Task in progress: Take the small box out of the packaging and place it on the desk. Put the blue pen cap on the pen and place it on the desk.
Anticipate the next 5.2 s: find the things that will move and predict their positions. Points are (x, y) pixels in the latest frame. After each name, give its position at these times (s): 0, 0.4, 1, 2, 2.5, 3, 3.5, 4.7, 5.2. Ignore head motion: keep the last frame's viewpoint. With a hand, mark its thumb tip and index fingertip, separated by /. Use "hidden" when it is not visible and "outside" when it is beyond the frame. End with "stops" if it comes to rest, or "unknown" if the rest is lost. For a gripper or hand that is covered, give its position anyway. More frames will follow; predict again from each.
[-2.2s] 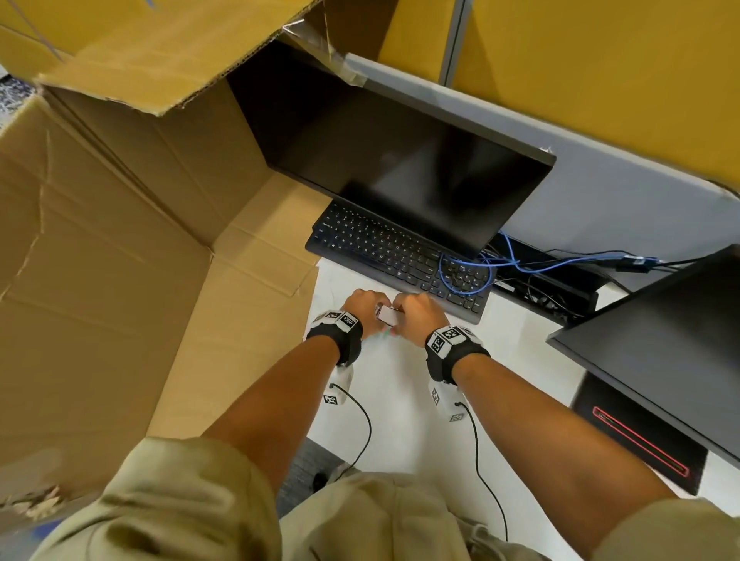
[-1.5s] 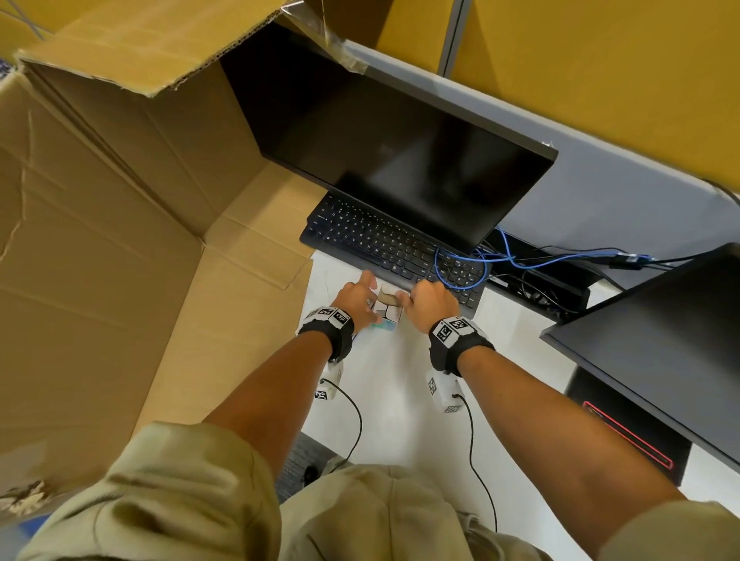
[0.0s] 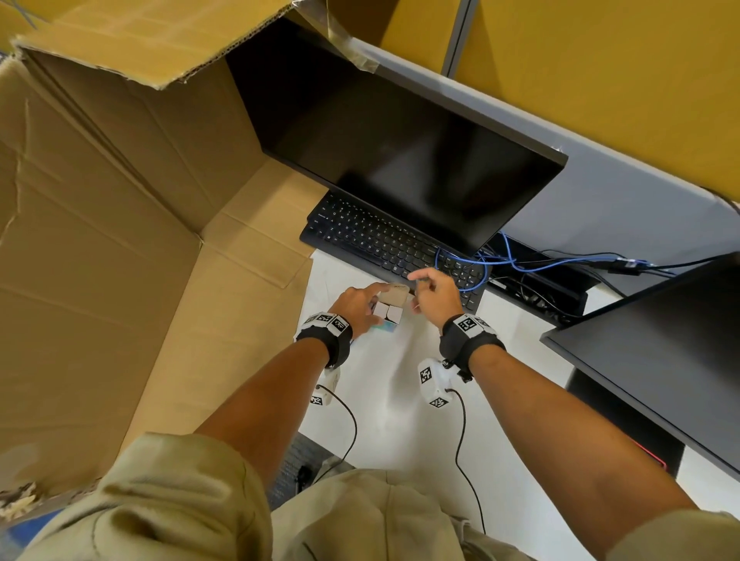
blue and white stapler: (353, 337) (353, 337) (353, 337) (353, 337) (353, 337) (361, 314) (374, 348) (425, 357) (438, 361)
left hand: (389, 323)/(388, 288) (385, 322)/(378, 300) (381, 319)/(378, 306) (385, 322)/(379, 310) (381, 322)/(380, 305) (358, 328)/(349, 313) (360, 348)/(370, 336) (403, 353)/(410, 351) (409, 355)/(414, 350)
right hand: (426, 286)/(410, 281) (402, 292)/(398, 295) (392, 319)/(391, 309) (395, 317)/(393, 313) (392, 316)/(391, 308) (400, 313)/(412, 305) (399, 308)/(411, 292) (430, 369)/(430, 359) (443, 377)/(447, 363)

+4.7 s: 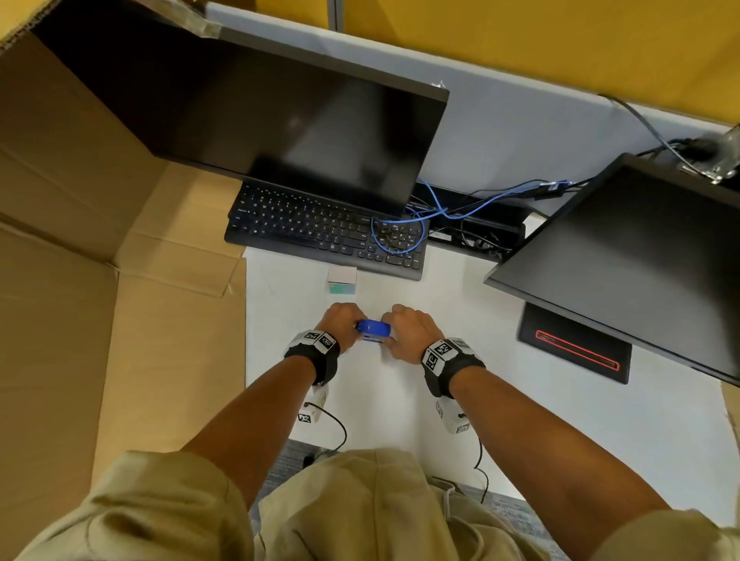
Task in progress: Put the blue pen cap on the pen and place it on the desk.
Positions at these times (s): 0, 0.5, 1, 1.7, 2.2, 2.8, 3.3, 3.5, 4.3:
blue and white stapler: (373, 330) (385, 330) (401, 334) (403, 338) (399, 337) (396, 337) stops
left hand: (358, 330)/(365, 326) (365, 330)/(369, 324) (370, 329)/(371, 323) (369, 329)/(372, 326) (368, 332)/(371, 323) (382, 333)/(383, 314) (378, 326)/(382, 320) (375, 334)/(376, 316) (366, 332)/(368, 329)
right hand: (387, 338)/(385, 328) (400, 343)/(401, 328) (434, 347)/(441, 336) (451, 353)/(455, 345) (436, 328)/(428, 315) (395, 332)/(391, 329) stops

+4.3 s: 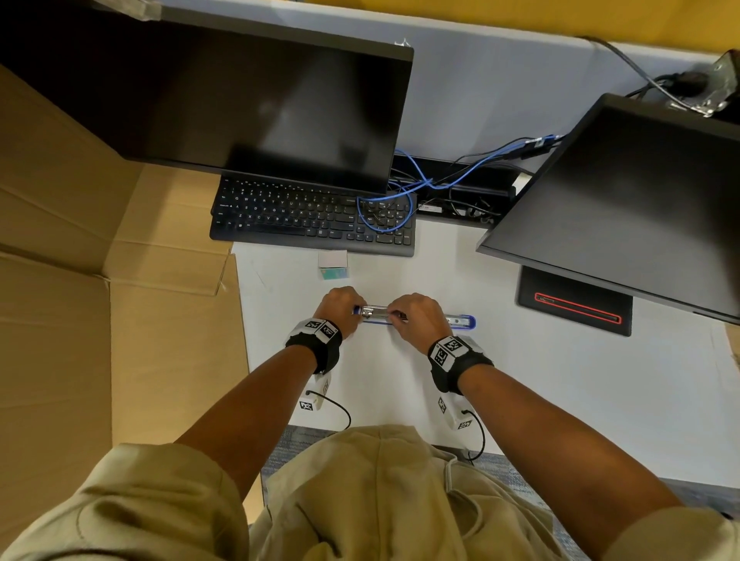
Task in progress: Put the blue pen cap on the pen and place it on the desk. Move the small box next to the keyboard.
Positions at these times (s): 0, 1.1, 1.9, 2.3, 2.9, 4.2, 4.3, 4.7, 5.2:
blue and white stapler: (390, 316) (390, 317) (392, 317) (388, 316) (392, 314) (377, 309) (373, 309) (372, 308) (378, 308)
left hand: (364, 314)/(365, 311) (377, 314)/(375, 305) (377, 317)/(380, 313) (367, 319)/(370, 319) (367, 323)/(369, 300) (365, 316)/(362, 307) stops
right hand: (391, 313)/(389, 312) (395, 323)/(394, 323) (405, 321)/(403, 314) (395, 324)/(395, 317) (428, 333)/(432, 308) (383, 317)/(382, 302) (381, 317)/(379, 303) (382, 315)/(380, 305) (393, 313)/(392, 292)

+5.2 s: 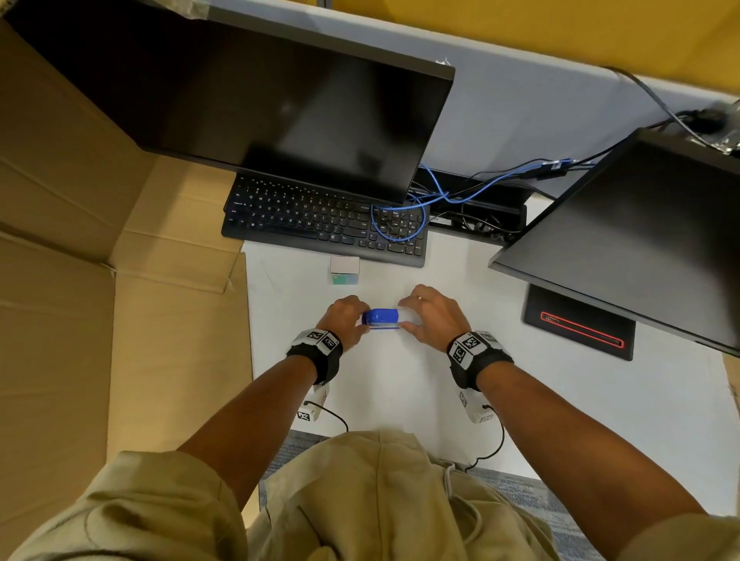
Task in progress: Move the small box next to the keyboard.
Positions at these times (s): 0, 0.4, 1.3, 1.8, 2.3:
small white and teal staple box: (345, 271) (345, 271) (340, 273) (303, 275) (306, 271)
blue and white stapler: (386, 317) (382, 317) (367, 310) (329, 306) (326, 305)
left hand: (368, 326)/(369, 311) (345, 317)/(350, 313) (341, 279)/(334, 270) (309, 282)/(296, 273) (313, 278)/(300, 269)
right hand: (402, 324)/(401, 302) (391, 317)/(382, 304) (351, 335)/(364, 297) (315, 325)/(331, 291) (310, 324)/(331, 292)

